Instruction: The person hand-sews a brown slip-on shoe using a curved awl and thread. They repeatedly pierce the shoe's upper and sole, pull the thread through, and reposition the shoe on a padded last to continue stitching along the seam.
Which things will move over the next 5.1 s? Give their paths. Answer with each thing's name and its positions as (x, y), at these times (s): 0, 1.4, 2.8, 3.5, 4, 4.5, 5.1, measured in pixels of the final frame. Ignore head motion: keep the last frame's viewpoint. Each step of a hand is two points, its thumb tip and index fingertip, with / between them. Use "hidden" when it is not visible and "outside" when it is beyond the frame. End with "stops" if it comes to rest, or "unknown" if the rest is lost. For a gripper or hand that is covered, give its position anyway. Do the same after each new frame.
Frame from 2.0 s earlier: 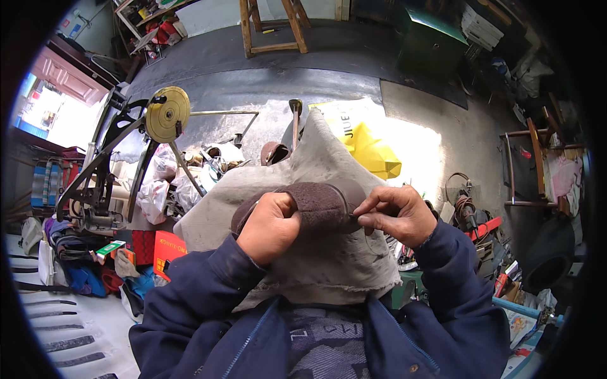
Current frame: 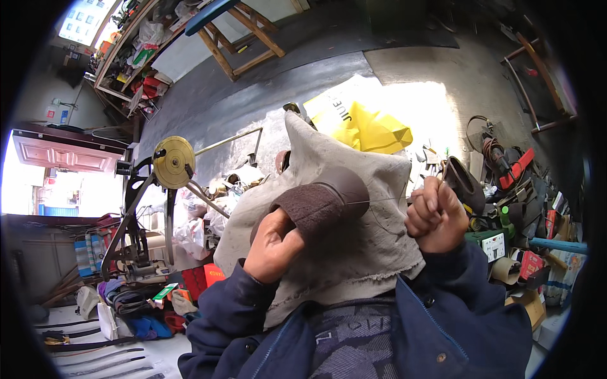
brown fleece slip-on shoe: (313, 213) (340, 198) (340, 198) (302, 221) (300, 219) (298, 213) (301, 218)
curved sewing awl: (441, 189) (374, 222) (423, 196) (377, 196) (374, 213) (370, 201) (364, 174)
thin dark thread: hidden (352, 223) (277, 221) (240, 232) (238, 254) hidden hidden
left hand: (304, 227)/(318, 201) (344, 211)/(354, 207) (170, 223)/(199, 243) (151, 223)/(171, 236) (167, 247)/(182, 262) (268, 269)/(238, 243) (295, 216)/(301, 192)
right hand: (439, 185)/(427, 206) (372, 228)/(366, 217) (402, 200)/(394, 214) (345, 221)/(366, 203) (336, 226)/(362, 218) (335, 220)/(353, 201) (331, 201)/(333, 154)

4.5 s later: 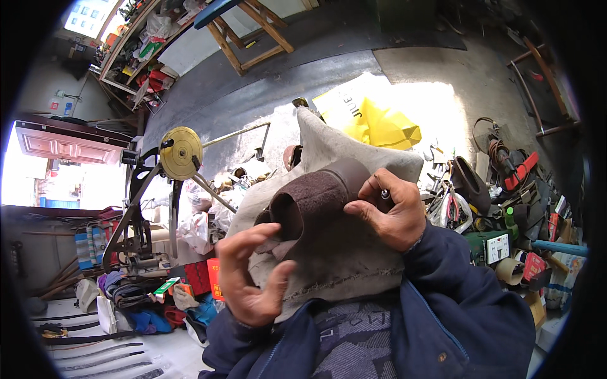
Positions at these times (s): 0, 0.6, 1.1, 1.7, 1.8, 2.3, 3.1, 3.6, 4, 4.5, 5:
brown fleece slip-on shoe: (313, 204) (318, 209) (324, 205) (329, 196) (329, 194) (330, 191) (327, 196) (326, 194) (326, 191) (328, 190) (331, 184)
curved sewing awl: (385, 194) (381, 166) (381, 173) (417, 173) (393, 196) (375, 187) (375, 184) (374, 185) (371, 176) (381, 190) (382, 184)
left hand: (283, 261)/(252, 233) (312, 206)/(317, 182) (313, 188)/(321, 179) (331, 194)/(331, 184) (340, 196)/(337, 186) (346, 194)/(345, 182) (347, 204)/(348, 189) (330, 192)/(333, 182) (339, 190)/(340, 179) (346, 195)/(344, 181) (358, 191)/(354, 177)
right hand: (350, 212)/(368, 194) (348, 193)/(349, 146) (348, 192)/(349, 154) (434, 186)/(416, 164) (411, 205)/(386, 178) (393, 204)/(362, 176) (393, 185)/(360, 182) (387, 193)/(359, 180) (384, 180)/(364, 178) (393, 199)/(374, 188) (396, 193)/(378, 183)

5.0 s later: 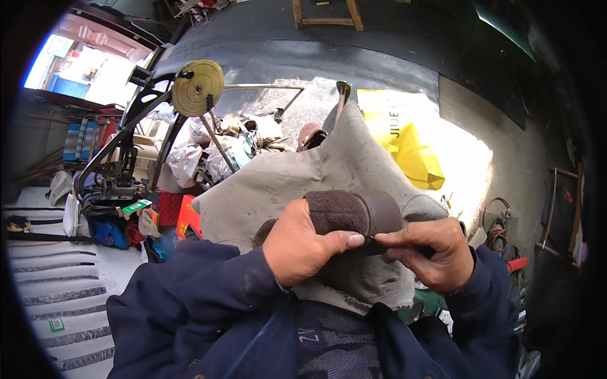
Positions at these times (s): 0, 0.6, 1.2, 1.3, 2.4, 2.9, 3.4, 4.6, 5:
brown fleece slip-on shoe: (340, 222) (344, 214) (338, 206) (338, 206) (323, 243) (312, 247) (322, 241) stops
curved sewing awl: (387, 242) (402, 228) hidden hidden (390, 235) (394, 234) (429, 226) (403, 226) (384, 229)
left hand: (361, 241)/(365, 220) (374, 220)/(363, 207) (379, 215)/(356, 203) (380, 214)/(356, 204) (304, 245)/(318, 223) (289, 240)/(300, 227) (282, 240)/(286, 236) (292, 248)/(303, 235) (262, 239)/(269, 247)
right hand: (394, 256)/(384, 241) (402, 238)/(389, 226) (399, 236)/(389, 223) (400, 235)/(390, 223) (384, 242)/(383, 234) (390, 242)/(389, 233) (430, 233)/(429, 225) (397, 231)/(402, 222) (381, 236)/(386, 224)

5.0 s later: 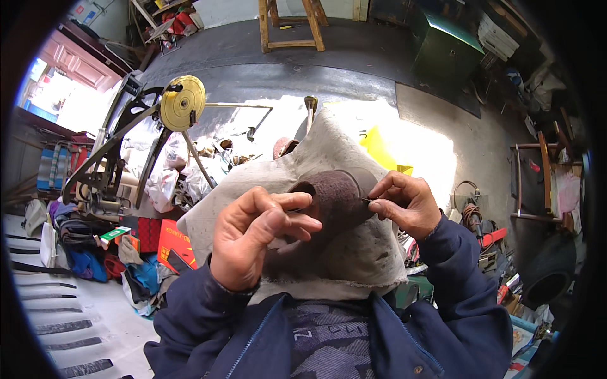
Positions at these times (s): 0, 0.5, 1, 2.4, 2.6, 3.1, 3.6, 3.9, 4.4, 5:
brown fleece slip-on shoe: (327, 208) (330, 210) (332, 210) (332, 205) (331, 204) (334, 202) (332, 203) (317, 212) (323, 212) (345, 210)
curved sewing awl: (374, 201) (372, 200) (372, 199) (374, 224) (402, 215) (376, 226) (385, 198) (380, 201) (379, 207) (388, 225)
thin dark thread: (305, 210) hidden hidden hidden hidden (386, 181) hidden hidden hidden (272, 198)
left hand: (279, 208)/(284, 218) (308, 202)/(334, 188) (334, 206)/(347, 193) (338, 237)/(337, 194) (340, 228)/(338, 197) (350, 221)/(346, 201) (338, 237)/(333, 217) (230, 205)/(244, 231) (302, 209)/(296, 208) (343, 201)/(349, 194)
right hand: (373, 207)/(375, 197) (370, 206)/(373, 200) (368, 204)/(373, 199) (387, 238)/(359, 186) (396, 211)/(377, 213) (388, 230)/(375, 247) (347, 214)/(376, 207) (339, 213)/(369, 204) (355, 214)/(371, 206) (421, 219)/(408, 212)

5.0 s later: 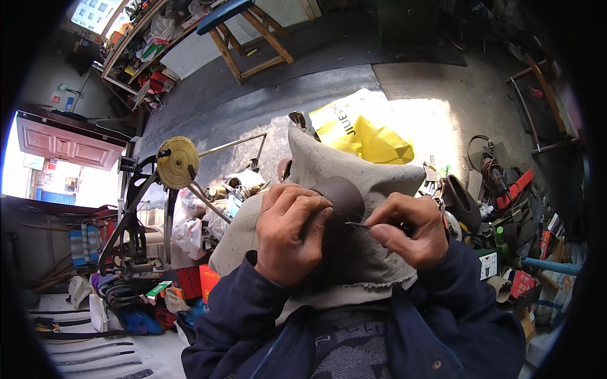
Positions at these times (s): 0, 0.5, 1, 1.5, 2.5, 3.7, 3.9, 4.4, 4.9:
brown fleece slip-on shoe: (327, 223) (317, 228) (310, 233) (307, 232) (309, 227) stops
curved sewing awl: (372, 226) (385, 201) (403, 176) (375, 217) (369, 218) (345, 220) (344, 219) (346, 218) (340, 206)
thin dark thread: (256, 232) (261, 229) (267, 226) (244, 236) hidden hidden hidden hidden hidden
left hand: (325, 214)/(325, 207) (269, 227)/(289, 225) (200, 225)/(227, 238) (166, 228)/(182, 241) (299, 265)/(283, 232) (307, 212)/(308, 201) stops
right hand: (404, 210)/(391, 206) (368, 220)/(367, 202) (389, 178)/(376, 188) (340, 231)/(368, 225) (334, 229)/(355, 224) (362, 235)/(336, 203) (360, 234)/(333, 202) (367, 234)/(334, 210) (357, 213)/(329, 204)

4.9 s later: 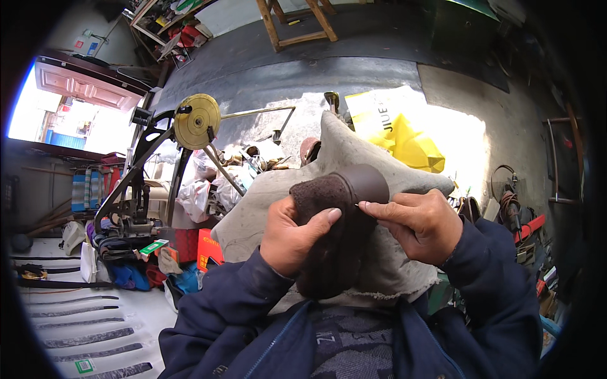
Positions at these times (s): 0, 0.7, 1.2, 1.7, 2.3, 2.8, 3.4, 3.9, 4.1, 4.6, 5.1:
brown fleece slip-on shoe: (336, 224) (344, 218) (347, 218) (349, 217) (349, 219) (332, 231) (329, 232) (332, 232) (334, 234) (328, 233) (320, 232)
curved sewing awl: (374, 211) (383, 208) (387, 213) (387, 212) (388, 210) (379, 209) (379, 211) (377, 210) (380, 210) (376, 212) (370, 199)
left hand: (337, 212)/(342, 197) (351, 212)/(353, 197) (346, 225)/(350, 205) (348, 222)/(350, 202) (343, 223)/(348, 204) (308, 226)/(322, 211) (259, 231)/(268, 234) (314, 218)/(336, 200) (327, 221)/(346, 203) (321, 229)/(336, 213) (303, 225)/(316, 211)
right hand: (389, 222)/(365, 207) (393, 216)/(379, 209) (395, 223)/(380, 211) (395, 220)/(381, 210) (384, 223)/(382, 211) (379, 220)/(373, 211) (380, 221)/(376, 212) (378, 221)/(376, 208) (377, 218)/(378, 205) (357, 230)/(376, 204) (345, 217)/(381, 198)

